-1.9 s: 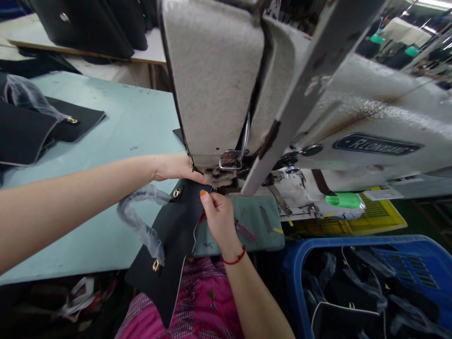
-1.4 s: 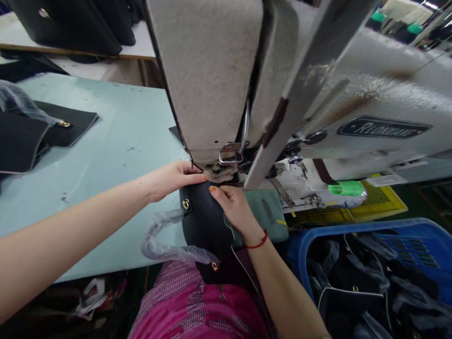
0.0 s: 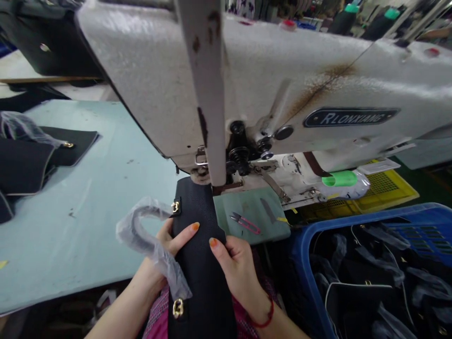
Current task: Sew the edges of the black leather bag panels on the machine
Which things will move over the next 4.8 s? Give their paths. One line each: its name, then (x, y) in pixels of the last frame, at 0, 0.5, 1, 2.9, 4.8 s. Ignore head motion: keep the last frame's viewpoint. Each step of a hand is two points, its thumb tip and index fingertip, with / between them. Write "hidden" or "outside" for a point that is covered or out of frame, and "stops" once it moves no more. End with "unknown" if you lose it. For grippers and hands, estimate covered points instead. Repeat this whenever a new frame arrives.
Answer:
black leather bag panel with plastic-wrapped handle: (199, 259) (197, 245) (197, 230) (175, 201) hidden
left hand: (198, 223)/(190, 215) (199, 210)/(192, 204) (197, 193)/(195, 191) unknown
right hand: (213, 240)/(222, 262) (211, 226)/(219, 246) (208, 207)/(216, 224) (208, 185)/(203, 200) (215, 194)/(208, 204)

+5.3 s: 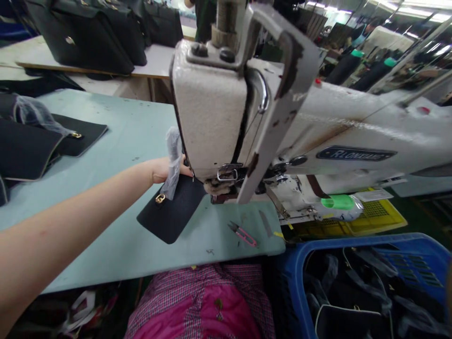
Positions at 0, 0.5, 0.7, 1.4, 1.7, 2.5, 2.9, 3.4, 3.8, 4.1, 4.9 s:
black leather bag panel with plastic-wrapped handle: hidden (191, 207) (193, 209) (195, 204) (196, 205) (187, 221) (187, 222) (192, 221) (190, 221) (191, 223) (189, 226)

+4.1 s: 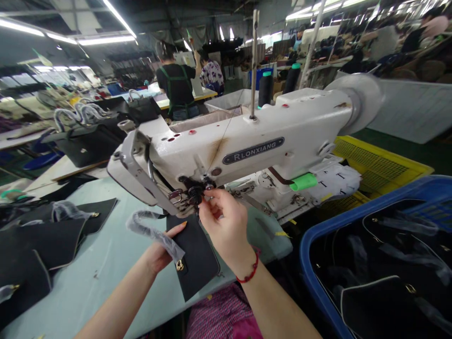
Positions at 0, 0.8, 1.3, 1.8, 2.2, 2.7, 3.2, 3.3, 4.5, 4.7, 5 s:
right hand: (202, 202)/(202, 195) (202, 204)/(204, 202) (206, 197)/(206, 195) (208, 195)/(209, 197) (202, 204)/(209, 202) (202, 200)/(209, 197) (206, 198)/(204, 200) (205, 198)/(202, 200) (209, 195)/(207, 195) (209, 195)/(208, 197) (211, 196)/(211, 197)

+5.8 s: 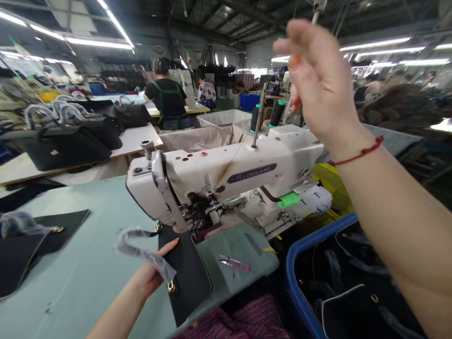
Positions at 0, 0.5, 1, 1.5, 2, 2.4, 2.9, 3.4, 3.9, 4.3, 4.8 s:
black leather bag panel with plastic-wrapped handle: (184, 268) (182, 269) (180, 274) (179, 278) (180, 280) (180, 280) (179, 280) (185, 275) (182, 254) stops
left hand: (179, 244)/(184, 243) (178, 246)/(183, 243) (177, 246)/(181, 243) (176, 248)/(181, 242) (176, 249)/(181, 242) (176, 249)/(178, 241) (177, 247)/(181, 243) (176, 251)/(181, 244) (181, 289)/(184, 278) (213, 211)/(217, 209) (215, 206)/(215, 214)
right hand: (294, 64)/(285, 42) (296, 90)/(293, 109) (337, 90)/(327, 81) (210, 218)/(206, 212) (207, 216)/(205, 212) (210, 216)/(209, 214) (212, 215)/(211, 213) (211, 212)/(210, 213) (213, 211)/(214, 211) (216, 211)/(216, 214) (241, 185)/(222, 182)

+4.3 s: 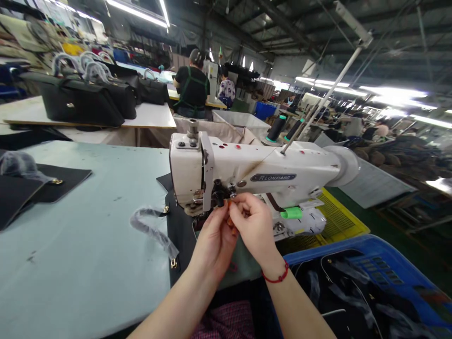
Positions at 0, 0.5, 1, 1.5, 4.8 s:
left hand: (228, 204)/(230, 203) (231, 200)/(227, 207) (232, 200)/(228, 205) (229, 198)/(227, 204) (142, 259)/(140, 256)
right hand: (230, 204)/(229, 208) (272, 185)/(256, 178) (247, 190)/(248, 188) (334, 143)/(342, 151) (315, 204)/(313, 194)

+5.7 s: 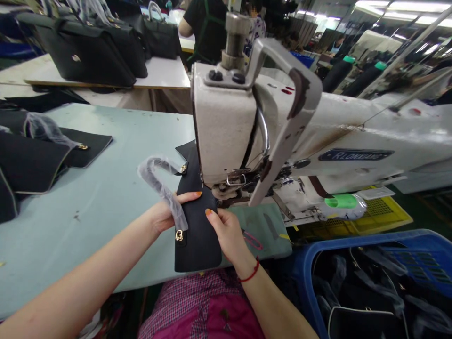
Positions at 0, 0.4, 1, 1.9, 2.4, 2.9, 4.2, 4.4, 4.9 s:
black leather bag panel with plastic-wrapped handle: (197, 209) (198, 209) (208, 207) (214, 217) (214, 212) (210, 209) (189, 203) (198, 209) (194, 211)
left hand: (202, 197)/(206, 195) (202, 198)/(206, 194) (200, 194)/(208, 193) (194, 187)/(207, 190) (196, 189)/(207, 198) (189, 189)/(189, 189) (153, 191)/(161, 191) (153, 192)/(160, 192) (156, 199)/(159, 195)
right hand: (207, 211)/(210, 227) (215, 207)/(219, 224) (216, 207)/(225, 223) (217, 206)/(225, 225) stops

